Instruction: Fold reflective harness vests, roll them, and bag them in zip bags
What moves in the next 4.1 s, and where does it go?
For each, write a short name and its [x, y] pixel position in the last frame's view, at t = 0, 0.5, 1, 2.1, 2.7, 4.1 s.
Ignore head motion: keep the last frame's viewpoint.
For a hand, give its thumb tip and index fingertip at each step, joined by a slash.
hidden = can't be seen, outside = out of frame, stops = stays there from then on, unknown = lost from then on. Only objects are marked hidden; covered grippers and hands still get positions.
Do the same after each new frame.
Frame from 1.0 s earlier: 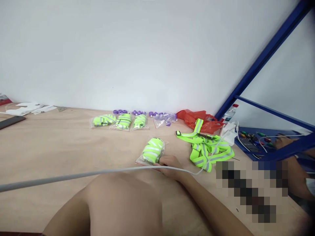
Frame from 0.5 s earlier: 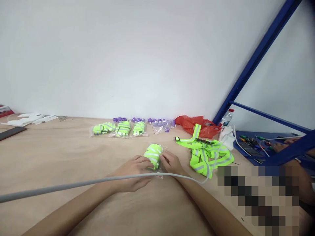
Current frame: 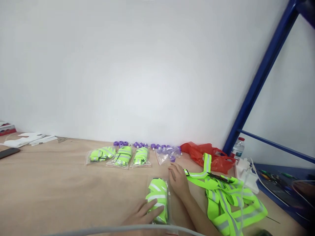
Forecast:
rolled reflective vest in zip bag: [158, 199] [158, 200] [162, 179] [158, 159] stops
empty clear zip bag: [166, 155] [166, 155] [176, 162] [164, 179] [172, 160] [174, 169]
loose neon reflective harness vest: [229, 197] [229, 197] [229, 197] [229, 197] [229, 198] [191, 234]
left hand: [153, 235]/[170, 232] outside/[170, 232] [158, 203]/[166, 200] [156, 185]/[163, 171] [166, 177]/[176, 163] [175, 217]/[180, 216]
right hand: [171, 171]/[168, 170] [169, 168]/[166, 159] [180, 182]/[178, 168] [185, 218]/[175, 199] [197, 201]/[197, 186] [205, 202]/[201, 196]

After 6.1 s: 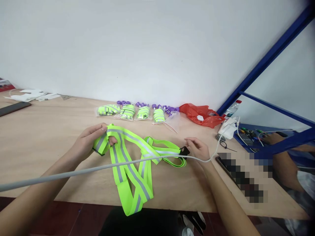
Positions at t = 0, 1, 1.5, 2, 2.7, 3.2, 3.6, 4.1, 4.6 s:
loose neon reflective harness vest: [138, 164] [152, 168] [153, 166] [153, 170] [151, 173] [148, 175] [152, 173] [144, 172] [141, 171]
left hand: [108, 128]/[110, 138] [112, 168]/[121, 147] [89, 131]/[86, 146] [99, 116]/[97, 112] [143, 156]/[144, 156] [138, 144]/[141, 130] [145, 146]/[152, 135] [137, 145]/[137, 148] [123, 121]/[126, 131]
right hand: [187, 140]/[185, 140] [196, 145]/[196, 145] [209, 145]/[207, 154] [208, 143]/[205, 144] [178, 142]/[173, 140] [166, 155]/[171, 156] [178, 144]/[179, 141] [175, 145]/[175, 148] [187, 136]/[184, 140]

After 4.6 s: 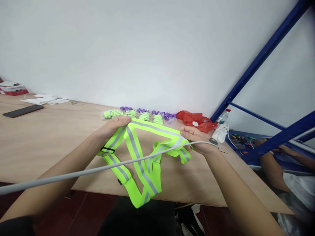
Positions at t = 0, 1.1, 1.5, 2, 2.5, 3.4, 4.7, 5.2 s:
loose neon reflective harness vest: [145, 154] [162, 111] [154, 125] [155, 138] [154, 159] [158, 159] [155, 145] [161, 138]
left hand: [133, 118]/[133, 127] [121, 67]/[101, 68] [124, 87]/[114, 88] [119, 127]/[111, 132] [133, 139]/[129, 142] [137, 136]/[139, 133] [128, 102]/[130, 96] [130, 109]/[131, 105]
right hand: [180, 132]/[179, 136] [223, 73]/[230, 78] [208, 97]/[213, 97] [202, 145]/[200, 146] [176, 158]/[168, 150] [175, 150]/[177, 150] [180, 146]/[179, 144] [204, 115]/[205, 114]

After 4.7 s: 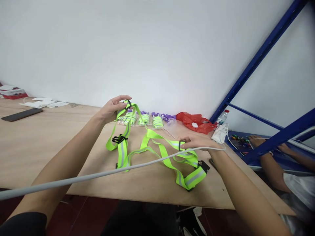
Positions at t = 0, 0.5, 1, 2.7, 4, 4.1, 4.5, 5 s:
loose neon reflective harness vest: [155, 147] [161, 140] [161, 139] [168, 117] [167, 129] [168, 131] [166, 137] [163, 137]
left hand: [128, 105]/[130, 99] [130, 112]/[130, 108] [135, 104]/[135, 100] [141, 95]/[132, 94] unknown
right hand: [180, 147]/[179, 145] [203, 117]/[205, 116] [203, 112]/[204, 109] [218, 98]/[224, 94] [211, 113]/[217, 110] [209, 115]/[216, 111] [207, 118]/[213, 115] [199, 126]/[203, 123]

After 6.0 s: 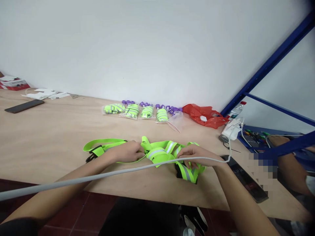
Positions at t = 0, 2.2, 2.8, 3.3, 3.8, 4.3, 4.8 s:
loose neon reflective harness vest: [160, 154] [164, 129] [158, 119] [163, 118] [174, 118] [188, 123] [183, 124]
left hand: [145, 153]/[137, 159] [168, 85]/[170, 92] [151, 73]/[160, 73] [162, 82]/[168, 85] [165, 95]/[165, 97] [175, 124]/[171, 131] [175, 100]/[180, 114]
right hand: [179, 159]/[179, 163] [166, 113]/[155, 133] [181, 103]/[158, 108] [169, 105]/[153, 112] [200, 95]/[198, 94] [208, 97]/[210, 93] [204, 102]/[190, 101]

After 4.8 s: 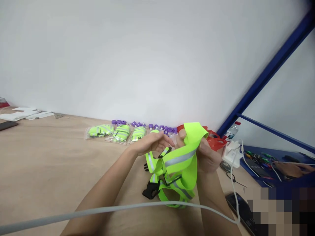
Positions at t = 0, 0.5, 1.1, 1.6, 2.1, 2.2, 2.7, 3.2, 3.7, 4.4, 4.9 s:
loose neon reflective harness vest: [177, 167] [171, 162] [167, 160] [165, 155] [163, 154] [156, 155] [151, 163] [151, 162] [158, 160] [159, 160] [154, 162]
left hand: [166, 131]/[173, 145] [152, 143]/[150, 145] [147, 119]/[133, 125] [148, 118]/[135, 121] [144, 119]/[129, 122] [139, 119]/[123, 121] [143, 127]/[127, 124] [145, 126]/[127, 125] [143, 123]/[124, 125] [137, 116]/[122, 117] [127, 130]/[118, 126]
right hand: [200, 143]/[183, 136] [194, 135]/[187, 124] [188, 125]/[186, 122] [192, 127]/[196, 123] [191, 127]/[186, 132] [186, 135]/[173, 143] [166, 161]/[153, 161] [160, 161]/[154, 164] [184, 136]/[181, 128] [182, 146]/[184, 148] [165, 155]/[155, 151]

